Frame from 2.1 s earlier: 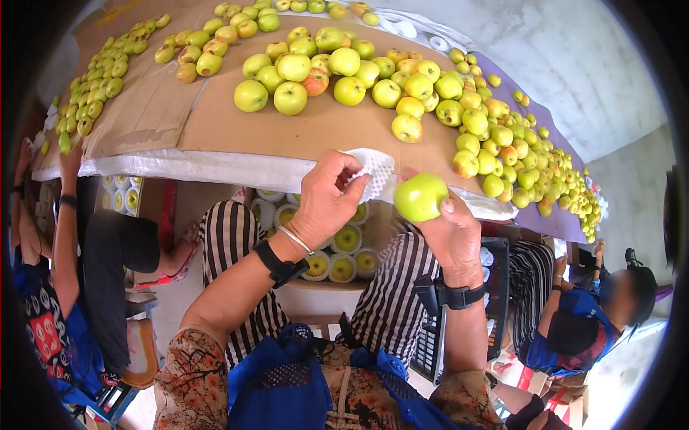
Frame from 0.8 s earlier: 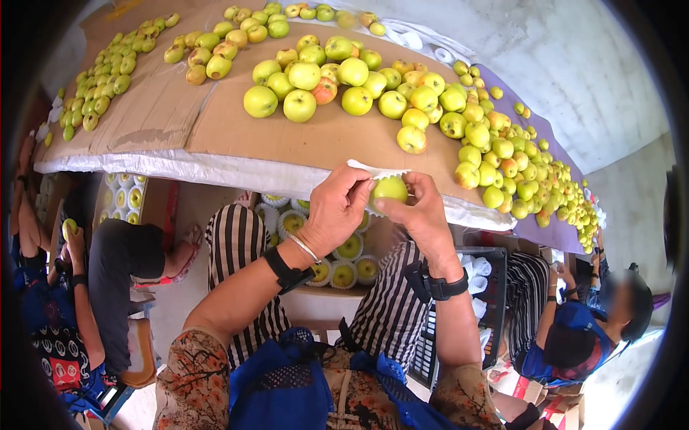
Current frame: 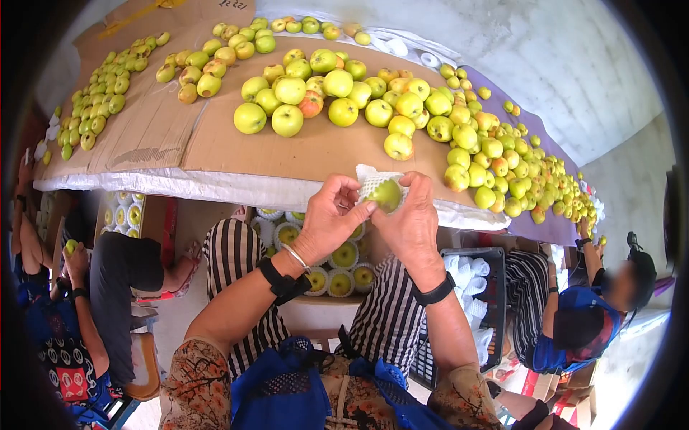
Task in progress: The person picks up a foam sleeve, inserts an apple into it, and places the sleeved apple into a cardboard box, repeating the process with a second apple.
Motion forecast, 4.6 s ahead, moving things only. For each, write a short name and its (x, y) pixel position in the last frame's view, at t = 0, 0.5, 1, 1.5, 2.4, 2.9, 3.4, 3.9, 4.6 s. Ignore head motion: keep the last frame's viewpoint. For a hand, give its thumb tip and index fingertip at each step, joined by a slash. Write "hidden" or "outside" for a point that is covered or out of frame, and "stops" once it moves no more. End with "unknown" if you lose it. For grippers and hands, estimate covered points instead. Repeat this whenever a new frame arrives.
green apple: (384, 195) (379, 194) (362, 199) (365, 207) (355, 225) (347, 221) (344, 218) (350, 221) (350, 222)
white foam net sleeve: (379, 186) (374, 185) (354, 184) (363, 191) (359, 222) stops
left hand: (369, 204)/(359, 190) (346, 182)/(361, 190) (350, 179)/(367, 185) (334, 171)/(365, 171) (335, 181)/(369, 193) (333, 188)/(361, 195) (329, 191)/(357, 191) (335, 193)/(357, 199) (333, 191)/(356, 205)
right hand: (374, 210)/(409, 171) (368, 203)/(399, 178) (379, 206)/(385, 203) (367, 225)/(372, 190) (358, 245)/(369, 199) (372, 241)/(383, 193) (390, 235)/(395, 218) (362, 245)/(376, 231) (353, 248)/(353, 234)

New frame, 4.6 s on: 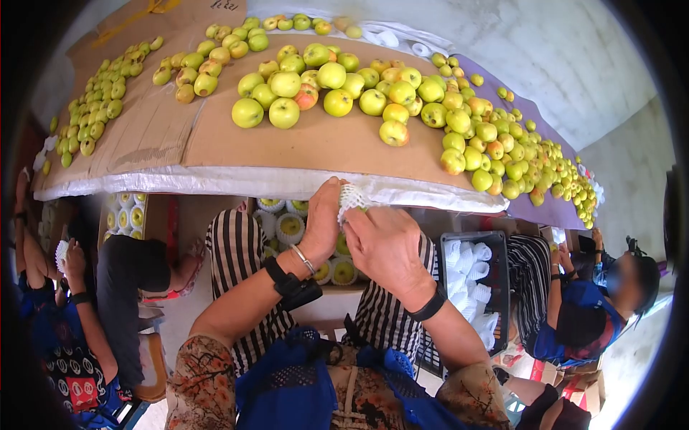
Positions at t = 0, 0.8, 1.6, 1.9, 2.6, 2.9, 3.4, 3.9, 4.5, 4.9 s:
green apple: (349, 206) (359, 214) (357, 210) (348, 198) (366, 200) (361, 205) (365, 222) (370, 231) (368, 223) (380, 223)
white foam net sleeve: (353, 202) (363, 222) (358, 213) (351, 205) (369, 202) (364, 205) (367, 218) (374, 228) (369, 222) (378, 222)
left hand: (331, 176)/(355, 189) (353, 188)/(371, 183) (339, 180)/(369, 185) (329, 171)/(359, 173) (345, 175)/(371, 178) (356, 191)/(367, 184) (376, 230)/(371, 181) (382, 240)/(384, 200) (378, 223)/(369, 192) (359, 195)/(352, 177)
right hand: (353, 229)/(352, 215) (381, 208)/(384, 210) (390, 199)/(383, 204) (382, 213)/(381, 203) (393, 213)/(392, 209) (386, 221)/(385, 214) (393, 226)/(399, 212) (399, 225)/(407, 221) (376, 233)/(388, 209) (387, 226)/(378, 214)

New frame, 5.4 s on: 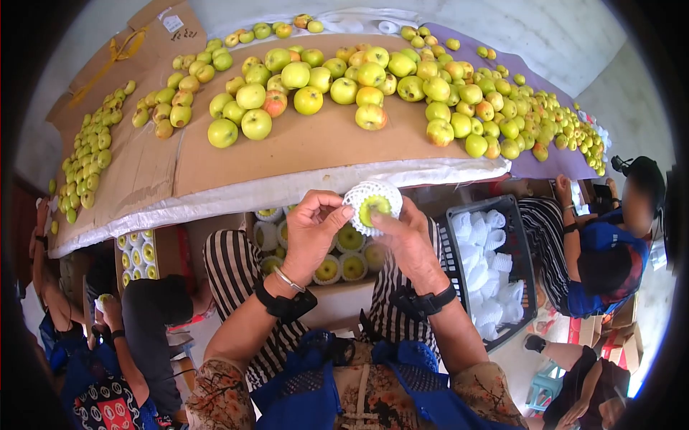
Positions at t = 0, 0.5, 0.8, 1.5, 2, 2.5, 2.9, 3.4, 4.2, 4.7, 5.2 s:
green apple: (374, 209) (370, 212) (370, 209) (356, 220) (358, 219) (358, 210) (355, 207) (359, 221) (382, 229) (373, 206) (372, 218)
white foam net sleeve: (372, 206) (369, 212) (370, 209) (360, 219) (363, 217) (363, 213) (358, 209) (357, 221) (379, 234) (370, 208) (369, 217)
left hand: (349, 210)/(345, 203) (338, 198)/(335, 204) (345, 201)/(343, 187) (367, 235)/(350, 177) (366, 230)/(355, 182) (354, 212)/(361, 190) (347, 203)/(356, 190) (363, 223)/(355, 196) (305, 264)/(310, 256) (352, 242)/(364, 234) (357, 242)/(361, 241)
right hand: (376, 212)/(378, 198) (384, 216)/(369, 199) (380, 211)/(371, 198) (390, 213)/(388, 198) (387, 215)/(394, 210) (394, 213)/(393, 193) (382, 224)/(396, 189) (357, 249)/(370, 181) (378, 246)/(382, 210) (370, 221)/(379, 184) (374, 228)/(372, 203)

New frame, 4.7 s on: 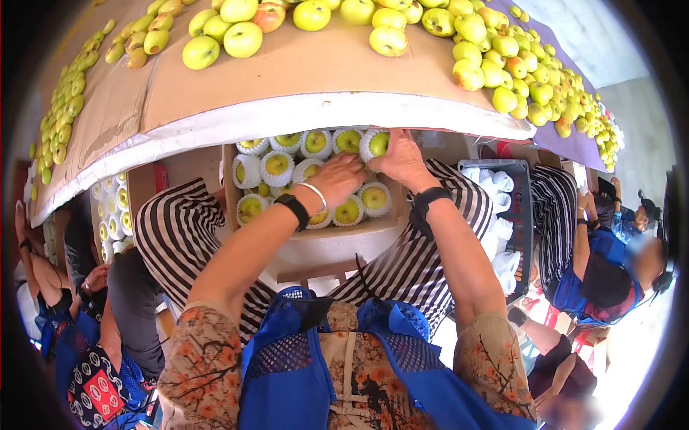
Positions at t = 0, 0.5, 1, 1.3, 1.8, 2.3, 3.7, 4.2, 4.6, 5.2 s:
green apple: (378, 145) (373, 157) (368, 171) (367, 171) (374, 165) stops
white foam net sleeve: (375, 146) (370, 156) (366, 171) (366, 171) (374, 166) stops
white foam net sleeve: hidden hidden hidden hidden hidden hidden (492, 230) (503, 244) (473, 260) (449, 251)
left hand: (348, 184)/(363, 175) (353, 184)/(357, 183) (351, 179)/(353, 177) (356, 184)/(357, 180) (309, 187)/(317, 184) (315, 190)/(320, 171) (473, 238)/(481, 236) (487, 253)/(491, 239) (453, 259)/(455, 251) (434, 266)/(426, 254)
right hand: (372, 162)/(387, 120) (375, 170)/(376, 141) (375, 174)/(371, 155) (371, 174)/(368, 152) (438, 186)/(446, 161) (489, 244)/(489, 248) (489, 239)/(487, 240) (500, 259)/(501, 245) (487, 271)/(494, 253) (459, 255)/(467, 247)

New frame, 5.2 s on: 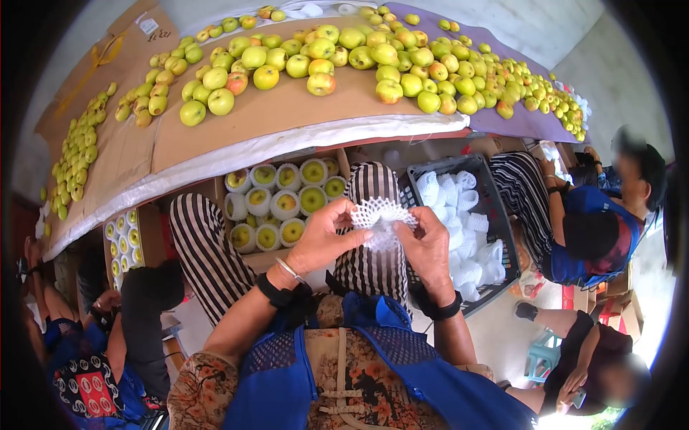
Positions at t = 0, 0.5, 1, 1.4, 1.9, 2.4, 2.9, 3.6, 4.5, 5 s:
white foam net sleeve: (382, 219) (357, 208) (363, 209) (365, 222) (369, 216) (376, 217) (368, 218) (357, 238) (346, 242) (342, 228)
left hand: (368, 230)/(358, 221) (341, 202)/(334, 201) (340, 203)/(334, 199) (341, 208)/(336, 206) (343, 212)/(336, 207) (334, 200)/(338, 200) (347, 212)/(341, 204) (358, 252)/(370, 213) (359, 207)/(371, 192) (353, 179)/(371, 171)
right hand: (396, 224)/(404, 217) (400, 220)/(411, 197) (393, 217)/(387, 207) (382, 229)/(395, 200) (384, 232)/(399, 197) (398, 227)/(407, 200) (396, 233)/(410, 207) (347, 258)/(346, 234) (336, 267)/(335, 243) (327, 255)/(328, 256)

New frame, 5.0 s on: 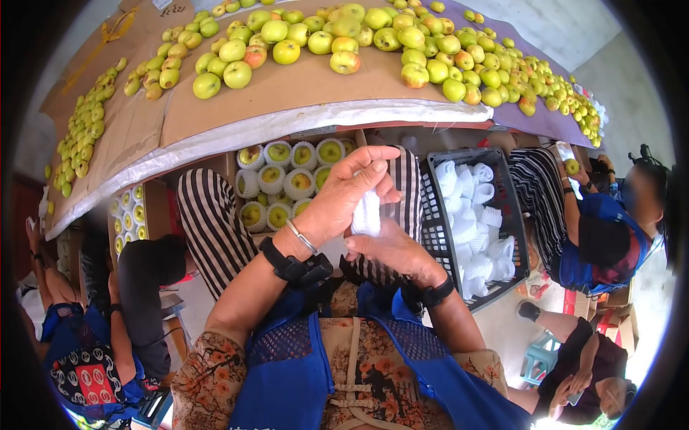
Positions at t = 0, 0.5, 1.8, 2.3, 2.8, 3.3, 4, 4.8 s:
white foam net sleeve: (366, 213) (362, 214) hidden hidden hidden (319, 206) (325, 238) (323, 232)
left hand: (384, 162)/(401, 155) (385, 154)/(397, 154) (390, 239)/(394, 206) (392, 230)/(397, 211) (347, 182)/(363, 176) (266, 137)/(304, 134) (296, 162)/(336, 172) (317, 158)/(344, 179)
right hand: (347, 241)/(346, 241) (337, 236)/(347, 247) (302, 234)/(305, 224) (319, 207)/(331, 197) (324, 212)/(333, 210) (333, 229)/(334, 180) (309, 235)/(318, 211) (319, 239)/(323, 216)

